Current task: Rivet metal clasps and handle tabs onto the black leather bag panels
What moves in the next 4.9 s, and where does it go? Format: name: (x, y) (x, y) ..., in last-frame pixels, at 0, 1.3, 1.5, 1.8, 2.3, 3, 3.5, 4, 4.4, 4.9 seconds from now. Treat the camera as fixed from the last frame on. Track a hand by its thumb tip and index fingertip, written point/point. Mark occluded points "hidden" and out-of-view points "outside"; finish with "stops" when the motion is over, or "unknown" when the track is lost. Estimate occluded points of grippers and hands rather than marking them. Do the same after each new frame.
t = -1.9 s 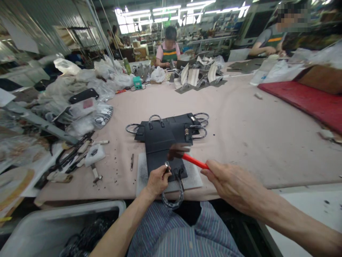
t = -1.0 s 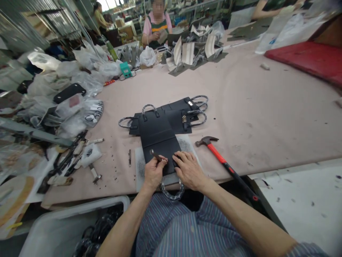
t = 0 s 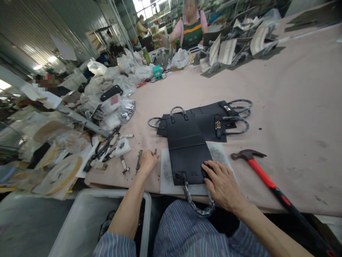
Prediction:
claw hammer with red and black handle: (269, 183) (269, 183) (269, 183) (269, 183) (269, 183) (269, 183) (266, 179) (263, 187) (228, 177) (235, 172)
thin dark metal punch: (155, 153) (201, 170) (193, 158) (186, 162) (185, 166) (188, 167) (189, 166) (191, 167) (193, 166) (194, 169)
left hand: (157, 156)/(154, 157) (196, 169)/(196, 171) (190, 160)/(191, 161) (193, 164)/(186, 157) (190, 167)/(191, 167) (192, 168)/(195, 169) (193, 169)/(196, 169) (194, 170)/(197, 172) stops
right hand: (207, 178)/(202, 166) (207, 178)/(203, 165) (207, 178)/(203, 165) (208, 178)/(203, 164) (207, 177)/(203, 165) (207, 177)/(204, 165) (254, 173)/(254, 164) (252, 178)/(257, 181) (229, 179)/(233, 185) (230, 178)/(235, 184)

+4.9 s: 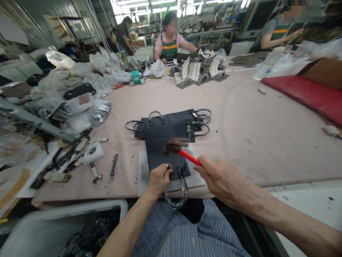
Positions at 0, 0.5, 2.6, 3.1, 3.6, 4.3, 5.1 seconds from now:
claw hammer with red and black handle: (199, 163) (217, 162) hidden (225, 169) stops
black leather bag panel with handles: (162, 148) (162, 148) outside outside hidden hidden hidden
black leather bag panel with handles: (176, 126) (176, 126) (176, 126) (176, 126) (176, 126) (157, 131) (165, 135)
thin dark metal punch: (169, 167) (170, 167) (130, 153) stops
left hand: (170, 169)/(172, 170) (170, 169)/(173, 170) outside unknown
right hand: (195, 167)/(199, 172) (213, 164)/(216, 171) (79, 252)/(73, 243) (149, 192)/(146, 187) (183, 166)/(181, 158) (184, 166)/(181, 154) (199, 159)/(195, 153)

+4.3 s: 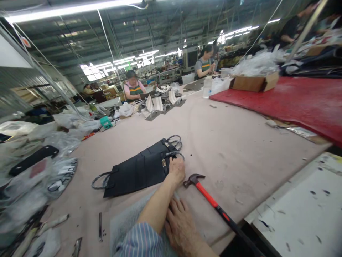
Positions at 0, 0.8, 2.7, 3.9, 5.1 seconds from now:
black leather bag panel with handles: (139, 173) (145, 181) (142, 198) stops
two-pronged metal punch: (77, 248) (77, 248) outside (97, 252) (97, 252)
right hand: (168, 224)/(161, 206) (179, 210)/(173, 201) (164, 231)/(157, 217) stops

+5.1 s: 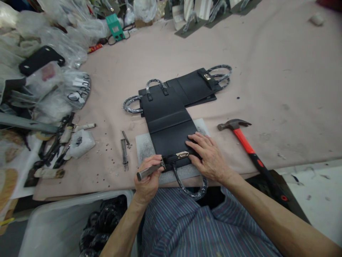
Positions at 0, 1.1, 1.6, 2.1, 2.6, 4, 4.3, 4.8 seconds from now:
claw hammer with red and black handle: (251, 153) (251, 153) (250, 148) (251, 155) (266, 148) (246, 150) stops
large steel punch with white band: (150, 171) (155, 164) (160, 161) (163, 156) (162, 155) (151, 160) (134, 155) (173, 150)
left hand: (161, 166)/(161, 164) (162, 163)/(164, 161) (164, 163)/(167, 159) (165, 164)/(169, 161) (164, 164)/(168, 160) (163, 162)/(163, 158) (148, 155)/(148, 151) (187, 153)/(184, 148)
right hand: (190, 155)/(186, 144) (191, 155)/(186, 143) (223, 145)/(222, 134) (243, 152)/(246, 157) unknown

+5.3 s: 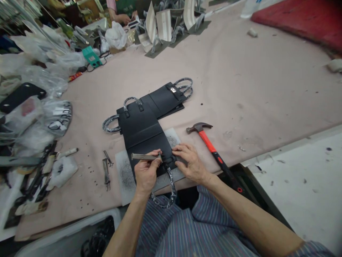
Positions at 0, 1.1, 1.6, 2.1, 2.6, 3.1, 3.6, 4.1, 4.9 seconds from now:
large steel punch with white band: (146, 157) (149, 158) (153, 162) (146, 160) (148, 160) (150, 158) (153, 158) (153, 159) (156, 161)
left hand: (159, 158)/(158, 155) (163, 159)/(161, 156) (165, 161)/(163, 157) (160, 158)/(159, 156) (161, 159)/(159, 156) (163, 160)/(162, 156) (164, 159)/(164, 155) (165, 159)/(165, 156) (166, 161)/(166, 158)
right hand: (177, 162)/(171, 154) (178, 169)/(169, 168) (180, 168)/(170, 167) (169, 153)/(173, 153) (167, 153)/(171, 152) (170, 152)/(171, 151) (170, 152)/(171, 151) (175, 149)/(177, 149) (176, 165)/(175, 163)

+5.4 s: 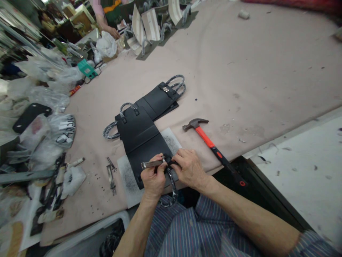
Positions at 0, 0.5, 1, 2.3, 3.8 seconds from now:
claw hammer with red and black handle: (213, 148) (213, 148) (215, 147) hidden (198, 151)
large steel punch with white band: (153, 163) (155, 162) (156, 162) (155, 160) (120, 161)
left hand: (163, 162)/(163, 159) (164, 162)/(164, 158) (165, 161)/(164, 158) (165, 162)/(166, 160) (133, 154)/(141, 153)
right hand: (174, 164)/(174, 164) (176, 160)/(175, 161) (207, 146)/(210, 143) (211, 180)/(214, 185) (172, 170)/(161, 157)

